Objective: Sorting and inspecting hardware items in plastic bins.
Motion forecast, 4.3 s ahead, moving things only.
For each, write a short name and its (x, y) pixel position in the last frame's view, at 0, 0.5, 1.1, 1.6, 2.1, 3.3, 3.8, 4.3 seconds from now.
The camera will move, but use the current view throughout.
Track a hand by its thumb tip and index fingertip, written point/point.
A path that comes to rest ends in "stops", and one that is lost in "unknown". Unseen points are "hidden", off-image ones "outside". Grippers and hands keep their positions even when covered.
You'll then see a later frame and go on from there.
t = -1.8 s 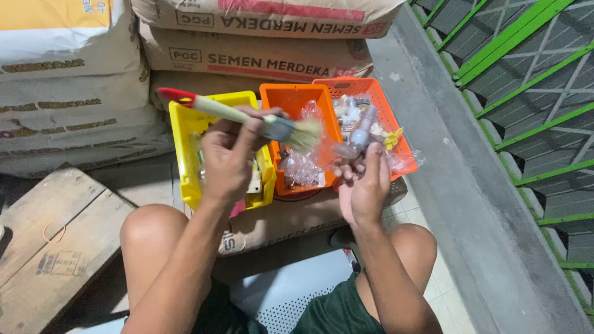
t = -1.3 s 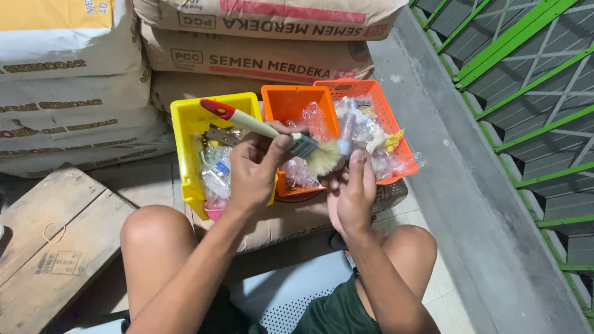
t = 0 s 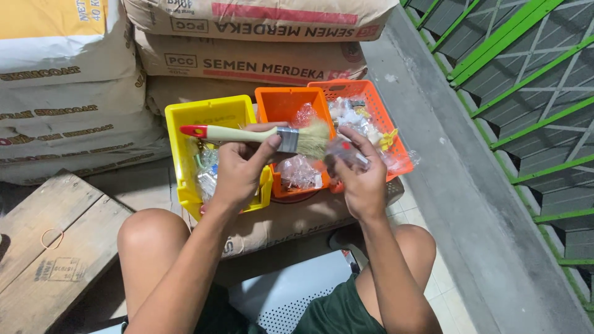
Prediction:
paintbrush with red-tipped cream handle: (255, 136) (264, 139) (243, 129) (218, 153) (220, 143) (286, 120) hidden hidden
translucent faucet with red dot: (347, 152) (347, 154) (333, 154) (339, 156) (327, 193) (370, 189) (365, 183) (324, 177)
clear plastic bag: (303, 125) (303, 125) (303, 125) (303, 125) (303, 125) (349, 134) (368, 124) (302, 129)
left hand: (279, 139)/(283, 125) (286, 146)/(286, 137) (255, 133)/(260, 128) (231, 165)/(220, 158) (222, 151)/(216, 147) (288, 135)/(282, 127) (309, 153)/(303, 140) (288, 143)/(292, 135)
right hand: (329, 161)/(341, 133) (327, 162)/(336, 152) (341, 149)/(349, 130) (357, 130)/(351, 135) (318, 169)/(324, 154) (356, 156)/(354, 157) (360, 149)/(356, 151) (325, 144)/(318, 149)

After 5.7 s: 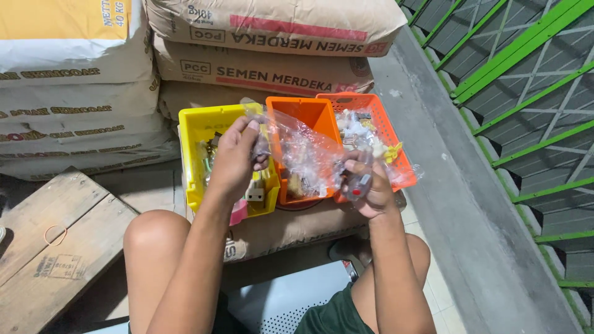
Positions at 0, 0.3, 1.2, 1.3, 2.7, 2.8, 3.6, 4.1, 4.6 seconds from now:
translucent faucet with red dot: (357, 179) (373, 175) (361, 172) (357, 174) (346, 173) (347, 168) (321, 168) (321, 169) (331, 162)
clear plastic bag: (302, 148) (328, 101) (308, 136) (304, 135) (313, 140) (307, 136) (300, 137) (297, 114) (300, 132)
left hand: (255, 124)/(264, 121) (296, 145)/(289, 111) (305, 154)/(297, 153) (307, 153)/(297, 154) (302, 149)/(300, 156) (305, 154)/(309, 158) (297, 144)/(296, 145) (299, 144)/(298, 144) (330, 171)/(329, 163)
right hand: (349, 165)/(343, 158) (364, 154)/(362, 142) (350, 189)/(362, 146) (337, 200)/(364, 147) (346, 176)/(344, 162) (345, 167)/(342, 156) (320, 181)/(319, 162) (326, 178)/(321, 156) (335, 171)/(334, 161)

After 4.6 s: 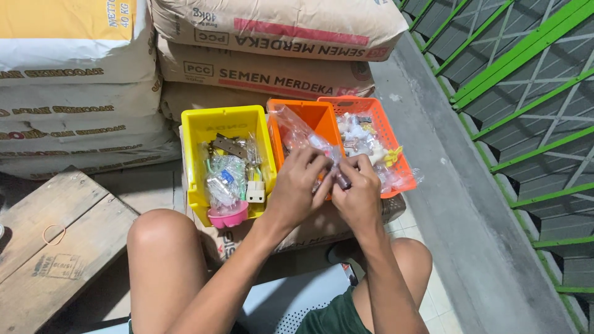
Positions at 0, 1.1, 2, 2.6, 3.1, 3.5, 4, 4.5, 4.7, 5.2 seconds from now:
translucent faucet with red dot: (332, 165) (325, 179) (339, 182) (339, 172) (332, 177) (328, 171) (338, 174) (325, 177) stops
clear plastic bag: (302, 135) (331, 178) (351, 189) (341, 176) (333, 178) (328, 175) (340, 176) (326, 178) stops
left hand: (332, 173)/(330, 166) (326, 152)/(329, 154) (341, 177)/(340, 170) (341, 184)/(344, 153) (333, 188)/(343, 150) (328, 176)/(334, 142) (332, 178)/(346, 156) (319, 159)/(332, 147) (317, 159)/(330, 144) (315, 159)/(325, 146)
right hand: (336, 174)/(335, 164) (331, 181)/(331, 178) (385, 182)/(373, 181) (353, 170)/(362, 166) (350, 179)/(341, 163) (349, 174)/(349, 158) (345, 173)/(342, 169) (342, 193)/(332, 173) (337, 190)/(320, 177) (337, 177)/(326, 180)

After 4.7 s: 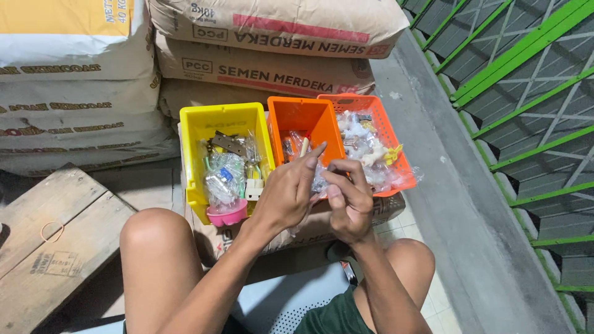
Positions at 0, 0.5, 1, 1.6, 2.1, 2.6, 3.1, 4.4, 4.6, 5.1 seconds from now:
translucent faucet with red dot: (317, 178) (321, 175) (318, 178) (302, 172) (229, 137) (233, 146) hidden hidden hidden hidden
clear plastic bag: (318, 180) (322, 177) (319, 180) (303, 172) (230, 136) (234, 145) hidden hidden hidden hidden
bagged white faucet with yellow handle: (381, 155) (381, 155) (381, 155) (381, 155) (381, 155) (383, 153) (372, 155) (255, 124) (237, 132) (245, 135)
left hand: (316, 157)/(329, 141) (314, 157)/(324, 143) (312, 157)/(322, 142) (312, 162)/(312, 155) (241, 141)/(224, 131) (231, 150)/(223, 131) (282, 119)/(287, 100) (254, 135)/(246, 125) (241, 143)/(224, 132) (241, 144)/(220, 117)
right hand: (337, 189)/(319, 175) (336, 175)/(325, 178) (329, 177)/(326, 175) (321, 184)/(309, 174) (410, 155)/(429, 143) (386, 156)/(405, 144) (370, 166)/(380, 147) (342, 160)/(357, 135) (357, 182)/(366, 160) (360, 173)/(365, 162)

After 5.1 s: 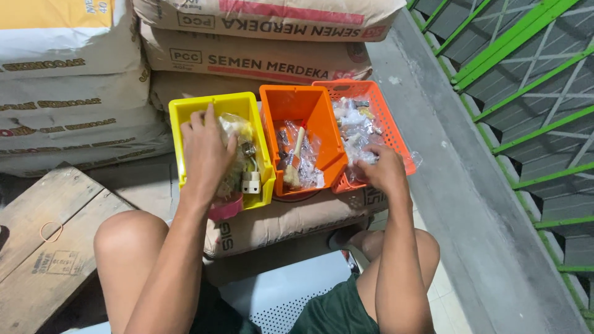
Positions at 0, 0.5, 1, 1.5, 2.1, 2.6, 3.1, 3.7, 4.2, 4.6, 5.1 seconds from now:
bagged white faucet with metal tip: (364, 153) (356, 145) (206, 102) (209, 113) (215, 131) (204, 132) stops
bagged white faucet: hidden hidden hidden (357, 141) (359, 144) (336, 134) (242, 154) (241, 150) (223, 148) stops
left hand: (234, 138)/(212, 110) (315, 145)/(298, 100) (205, 119)/(200, 96) (222, 149)/(220, 120) (218, 122)/(212, 106) (258, 134)/(258, 110) (244, 153)/(236, 145) (256, 154)/(243, 127) (175, 108)/(160, 94) (193, 138)/(172, 109) (189, 132)/(166, 111)
right hand: (359, 162)/(363, 151) (363, 144)/(369, 133) (366, 138)/(384, 117) (355, 162)/(374, 131) (354, 158)/(365, 148) (338, 152)/(344, 137) (362, 145)/(373, 127) (366, 166)/(377, 145) (384, 152)/(382, 148) (379, 146)/(378, 142) (352, 174)/(366, 141)

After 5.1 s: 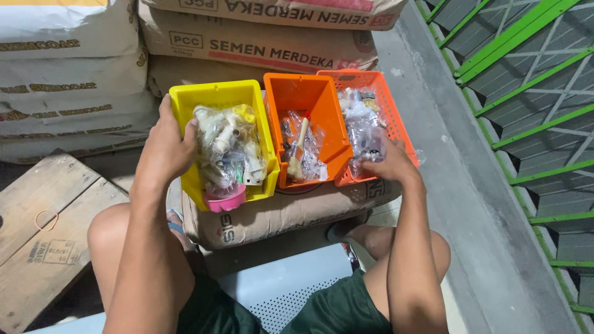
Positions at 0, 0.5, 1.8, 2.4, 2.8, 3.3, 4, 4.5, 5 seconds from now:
bagged gray translucent faucet: (371, 147) (385, 137) (225, 124) (233, 125) (232, 126) (220, 118) (238, 130) (232, 132) (232, 132)
clear packet of white fittings: (358, 104) (358, 104) (358, 104) (358, 104) (358, 104) (358, 104) (358, 104) (362, 104) (374, 84)
left hand: (191, 122)/(166, 99) (183, 98)/(157, 65) (228, 119)/(225, 93) (234, 159)/(228, 114) (222, 170)/(235, 114) (257, 157)/(258, 123) (225, 121)/(231, 101) (213, 99)/(221, 89) (164, 93)/(172, 75)
right hand: (356, 167)/(370, 135) (377, 145)/(388, 141) (245, 155)/(226, 123) (271, 131)/(276, 91) (259, 154)/(253, 139) (330, 116)/(323, 99) (351, 139)/(380, 111) (344, 110)/(384, 96) (365, 97)/(391, 72)

